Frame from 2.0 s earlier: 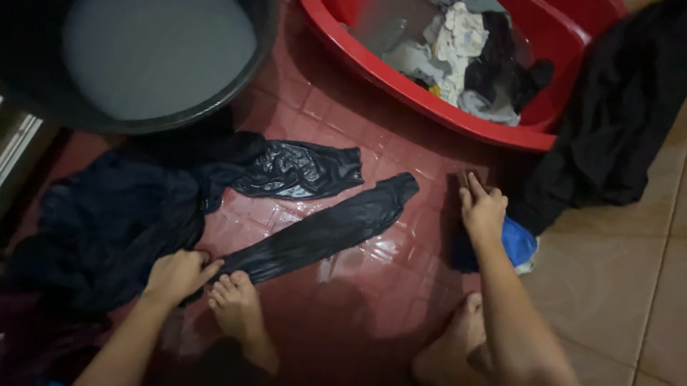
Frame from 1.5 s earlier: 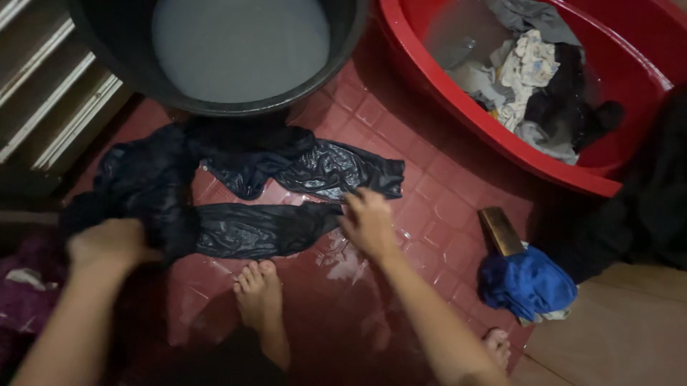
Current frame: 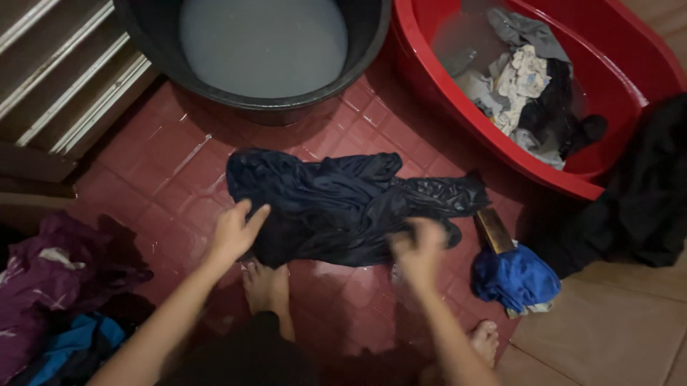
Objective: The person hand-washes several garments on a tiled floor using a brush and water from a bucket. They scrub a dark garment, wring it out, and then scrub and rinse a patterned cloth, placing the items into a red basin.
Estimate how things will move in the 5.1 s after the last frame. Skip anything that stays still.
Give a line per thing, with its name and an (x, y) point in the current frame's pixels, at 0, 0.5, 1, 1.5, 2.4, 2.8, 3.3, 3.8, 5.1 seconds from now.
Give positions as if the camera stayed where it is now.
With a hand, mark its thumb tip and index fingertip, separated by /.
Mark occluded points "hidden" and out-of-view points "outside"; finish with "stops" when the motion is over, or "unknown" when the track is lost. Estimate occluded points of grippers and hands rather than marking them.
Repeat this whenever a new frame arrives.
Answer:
dark navy garment: (338, 207) (361, 203) (476, 206) (406, 115) (452, 322) (513, 294) (575, 329) (382, 132) (344, 202)
wooden scrub brush: (495, 229) (495, 229) (495, 229) (495, 229) (495, 229) (495, 229) (495, 229) (495, 229) (290, 225)
left hand: (267, 210)/(252, 213) (319, 195)/(296, 142) outside unknown
right hand: (395, 244)/(408, 226) (436, 184)/(433, 184) (456, 229)/(464, 216) (386, 204)/(395, 200) (508, 305)/(586, 225) outside unknown

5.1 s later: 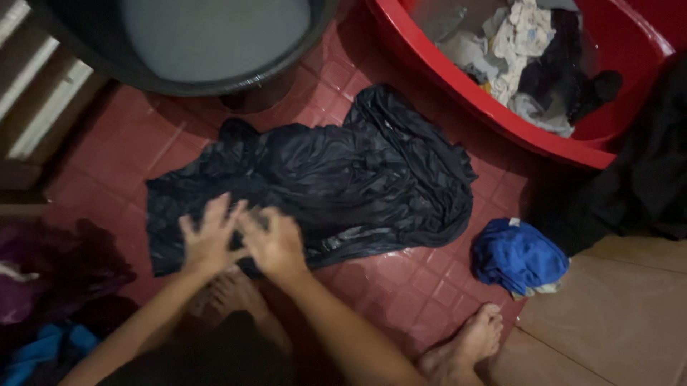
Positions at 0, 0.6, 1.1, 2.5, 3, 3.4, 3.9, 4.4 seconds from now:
dark navy garment: (327, 188) (325, 191) (318, 189) (324, 224) (323, 210) (308, 208) (305, 207) (298, 223)
wooden scrub brush: (258, 223) (298, 242) (286, 246) (478, 189) stops
left hand: (250, 245)/(239, 197) (241, 281)/(236, 211) (234, 282)/(225, 211) (277, 230)/(263, 224) (269, 167)/(266, 164) (173, 217)/(161, 213) (258, 184)/(252, 173) (214, 210)/(179, 203)
right hand: (262, 222)/(267, 214) (303, 242)/(305, 231) (296, 231)/(298, 237) (406, 230)/(413, 228) (474, 176)/(467, 174) (489, 207)/(493, 205) (419, 187)/(423, 184) (345, 216)/(353, 210)

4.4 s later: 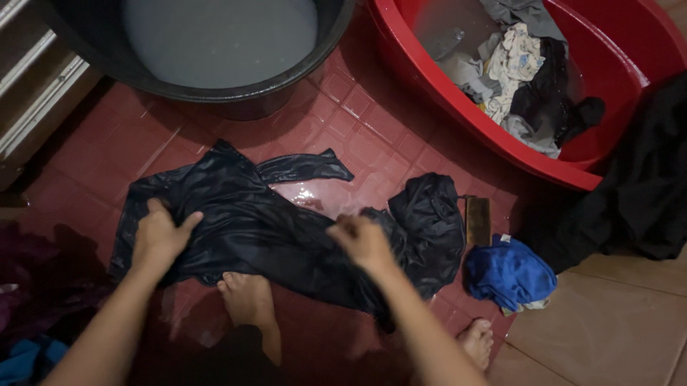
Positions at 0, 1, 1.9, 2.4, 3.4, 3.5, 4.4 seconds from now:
dark navy garment: (290, 234) (306, 213) (307, 217) (301, 212) (294, 215) (298, 218) (301, 242)
wooden scrub brush: (478, 220) (478, 220) (214, 203) (211, 226) (372, 209) (426, 198) (466, 233)
left hand: (203, 216)/(166, 206) (210, 234)/(226, 201) (229, 241)/(213, 217) (227, 251)/(209, 228) (226, 257)/(212, 230) (226, 253)/(213, 227) (299, 271)/(301, 206)
right hand: (339, 229)/(347, 223) (483, 222)/(491, 217) (246, 234)/(248, 204) (257, 222)/(249, 211) (359, 232)/(360, 224) (425, 213)/(426, 196) (412, 266)/(419, 227)

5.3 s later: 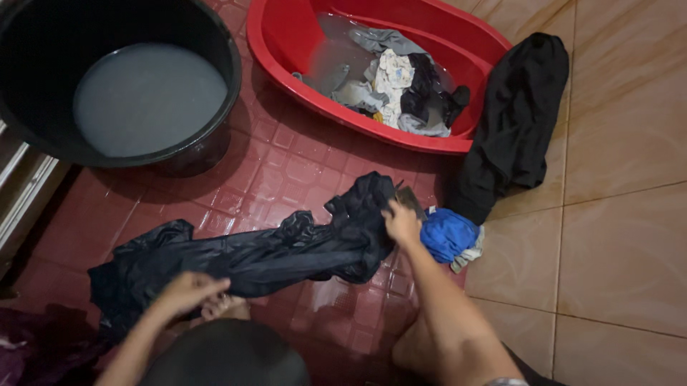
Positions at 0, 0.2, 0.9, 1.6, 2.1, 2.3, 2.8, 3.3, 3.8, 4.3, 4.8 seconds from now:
dark navy garment: (258, 257) (290, 245) (352, 213) (392, 171) (312, 190) (244, 110) (205, 185) outside (112, 76) (194, 149) (127, 61)
left hand: (228, 285)/(219, 297) (269, 227)/(253, 183) (328, 194)/(348, 104) (430, 52)/(433, 16) unknown
right hand: (381, 214)/(389, 203) (376, 151)/(376, 139) outside (583, 46)/(578, 30) (276, 215)/(277, 181) (259, 245)/(283, 209) (306, 133)/(295, 120) outside (101, 24)/outside (193, 132)/(185, 113) outside

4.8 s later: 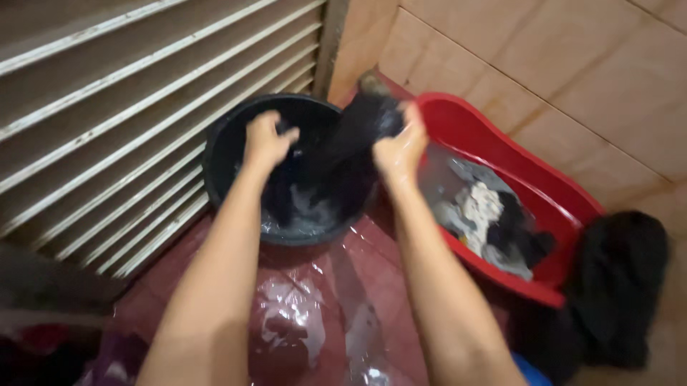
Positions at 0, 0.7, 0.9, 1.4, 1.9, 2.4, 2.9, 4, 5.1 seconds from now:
dark navy garment: (327, 166) (481, 319) (479, 324) (459, 281) (508, 337) (497, 323) (524, 336) (483, 340) (548, 311)
left hand: (298, 133)/(282, 128) (594, 186)/(596, 166) (628, 242)/(636, 230) (536, 152)/(529, 127) (516, 323)/(528, 257) (559, 225)/(538, 204) (480, 274)/(513, 259) (468, 344)/(476, 332) (545, 369)/(537, 362)
right hand: (383, 120)/(391, 111) (548, 285)/(563, 282) (494, 332)/(484, 282) (431, 297)/(432, 264) (544, 295)/(577, 250) (580, 283)/(482, 245) (551, 340)/(502, 316) (488, 315)/(496, 303) (562, 292)/(557, 293)

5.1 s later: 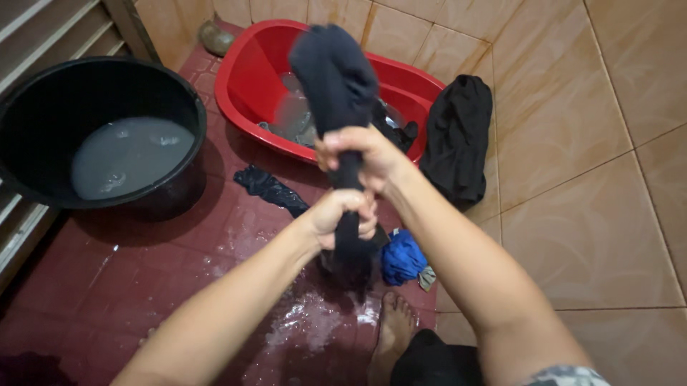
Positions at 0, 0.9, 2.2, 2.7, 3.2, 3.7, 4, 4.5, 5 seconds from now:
dark navy garment: (346, 161) (291, 198) (302, 203) (282, 158) (314, 152) (325, 157) (289, 150) (298, 133) (274, 111)
left hand: (370, 211)/(364, 209) (312, 111)/(310, 121) (323, 94)/(310, 113) (332, 75)/(317, 69) (355, 179)/(342, 123) (357, 125)/(364, 125) (326, 100)/(325, 89) (336, 151)/(334, 115) (329, 86)/(321, 49)
right hand: (338, 136)/(338, 140) (296, 167)/(300, 160) (303, 169)/(280, 170) (283, 151)/(290, 127) (334, 106)/(336, 99) (348, 91)/(319, 83) (360, 148)/(299, 146) (295, 174)/(299, 135) (290, 209)/(287, 154)

